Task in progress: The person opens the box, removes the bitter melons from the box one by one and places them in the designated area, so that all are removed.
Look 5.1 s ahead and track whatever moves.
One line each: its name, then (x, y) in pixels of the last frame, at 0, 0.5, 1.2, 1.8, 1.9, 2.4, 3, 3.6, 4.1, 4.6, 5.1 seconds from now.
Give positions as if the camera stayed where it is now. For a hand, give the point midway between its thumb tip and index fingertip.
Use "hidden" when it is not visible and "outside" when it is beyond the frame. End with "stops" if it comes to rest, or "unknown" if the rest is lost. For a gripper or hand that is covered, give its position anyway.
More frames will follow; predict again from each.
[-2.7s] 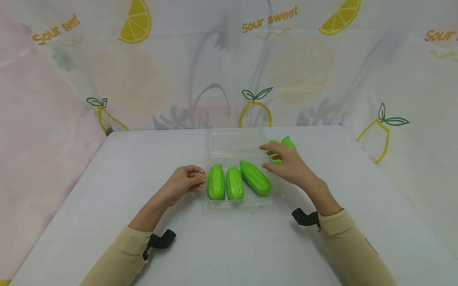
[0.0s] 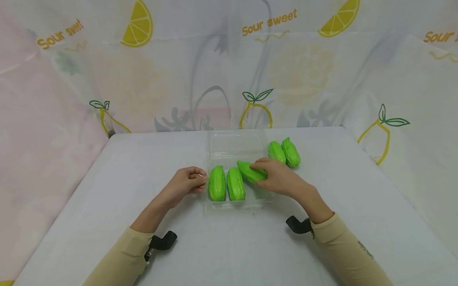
green bitter melon: (253, 173) (255, 168) (263, 158) (276, 148) (280, 147) (292, 143) (305, 143) (306, 149) (304, 151) stops
right hand: (248, 176) (251, 171) (261, 160) (274, 150) (278, 148) (290, 143) (303, 142) (304, 148) stops

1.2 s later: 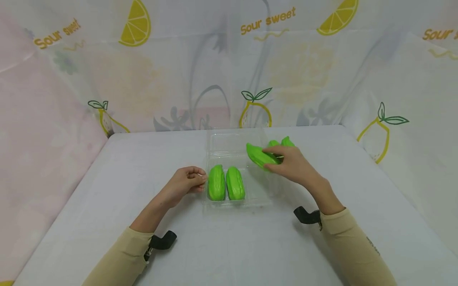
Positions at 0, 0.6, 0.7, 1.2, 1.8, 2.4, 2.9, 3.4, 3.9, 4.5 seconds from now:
green bitter melon: (263, 157) (275, 147) (280, 147) (292, 142) (304, 142) (305, 148) (304, 150) stops
right hand: (260, 159) (274, 149) (277, 147) (290, 142) (303, 141) (303, 147) (301, 149) (301, 148) (302, 146) (299, 142)

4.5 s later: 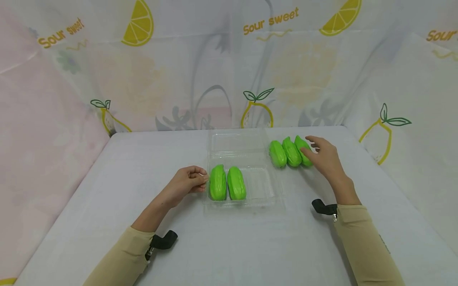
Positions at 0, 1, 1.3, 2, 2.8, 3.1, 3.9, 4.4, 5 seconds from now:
green bitter melon: (237, 184) (237, 184) (237, 184) (237, 184) (235, 184) (236, 184) (240, 180) (244, 173) (250, 164)
right hand: (301, 143) (278, 145) (267, 152) (241, 172) (231, 182) (229, 183) (237, 180) (240, 173) (247, 165)

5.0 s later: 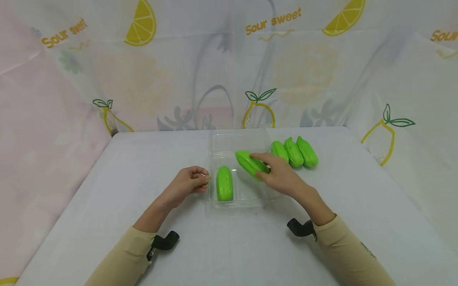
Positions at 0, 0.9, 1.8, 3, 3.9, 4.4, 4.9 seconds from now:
green bitter melon: (252, 164) (271, 152) (297, 142) (321, 143) (321, 150) stops
right hand: (248, 165) (267, 151) (296, 141) (320, 143) (320, 150) stops

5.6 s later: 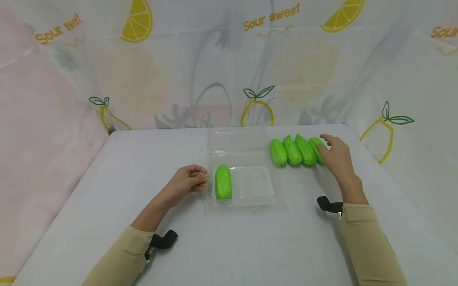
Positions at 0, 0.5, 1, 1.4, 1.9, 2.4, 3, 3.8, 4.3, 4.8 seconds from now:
right hand: (317, 139) (301, 137) (279, 143) (258, 151) (237, 167) (224, 178) (218, 181) (215, 184) (218, 182) (225, 181)

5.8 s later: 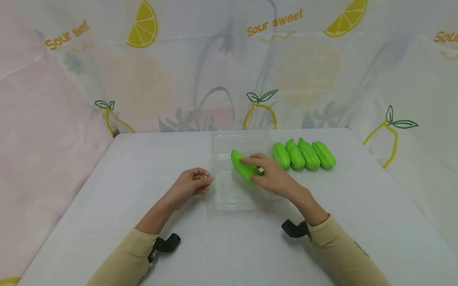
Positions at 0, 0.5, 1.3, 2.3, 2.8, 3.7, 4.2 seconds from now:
green bitter melon: (245, 167) (254, 160) (279, 145) (311, 136) (325, 137) (339, 145) (339, 149)
right hand: (241, 170) (251, 161) (278, 145) (310, 136) (325, 136) (338, 143) (338, 147)

